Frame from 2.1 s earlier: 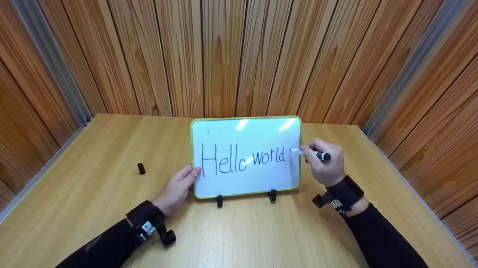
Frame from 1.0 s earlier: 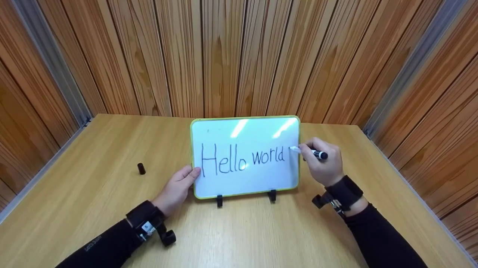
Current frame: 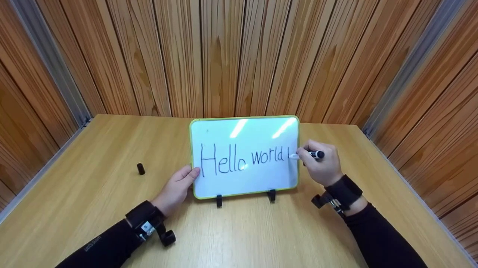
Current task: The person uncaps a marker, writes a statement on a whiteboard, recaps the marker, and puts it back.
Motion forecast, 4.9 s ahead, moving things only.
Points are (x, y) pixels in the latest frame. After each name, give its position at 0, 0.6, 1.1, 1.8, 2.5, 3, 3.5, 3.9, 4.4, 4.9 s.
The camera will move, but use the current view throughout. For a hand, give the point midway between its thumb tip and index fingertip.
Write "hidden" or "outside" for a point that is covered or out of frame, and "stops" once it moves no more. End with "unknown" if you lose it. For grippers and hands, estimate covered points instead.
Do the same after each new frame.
white marker with black end: (306, 155) (307, 157) (305, 158) (306, 158) (305, 158) (308, 155) (294, 153) (274, 155) (247, 157) (226, 162)
left hand: (207, 168) (206, 169) (206, 170) (206, 168) (207, 167) (206, 167) (196, 165) (165, 150) (151, 155) (152, 164)
right hand: (303, 153) (303, 155) (302, 158) (302, 157) (302, 157) (304, 153) (292, 151) (268, 153) (240, 156) (220, 161)

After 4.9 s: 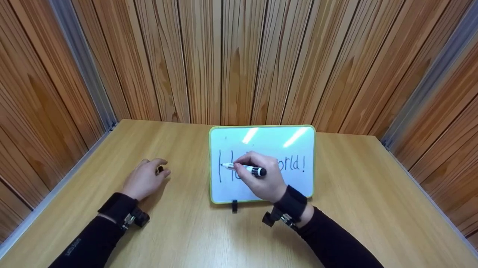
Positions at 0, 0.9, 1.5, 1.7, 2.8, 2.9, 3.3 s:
white marker with black end: (243, 168) (231, 178) (230, 178) (230, 178) (234, 171) (235, 170) hidden
black marker cap: (158, 170) (195, 172) (203, 170) (204, 172) (207, 169) (208, 169) hidden
left hand: (172, 167) (197, 170) (206, 171) (208, 172) (213, 171) (214, 170) unknown
right hand: (238, 167) (226, 178) (226, 179) (225, 179) (229, 173) (231, 172) unknown

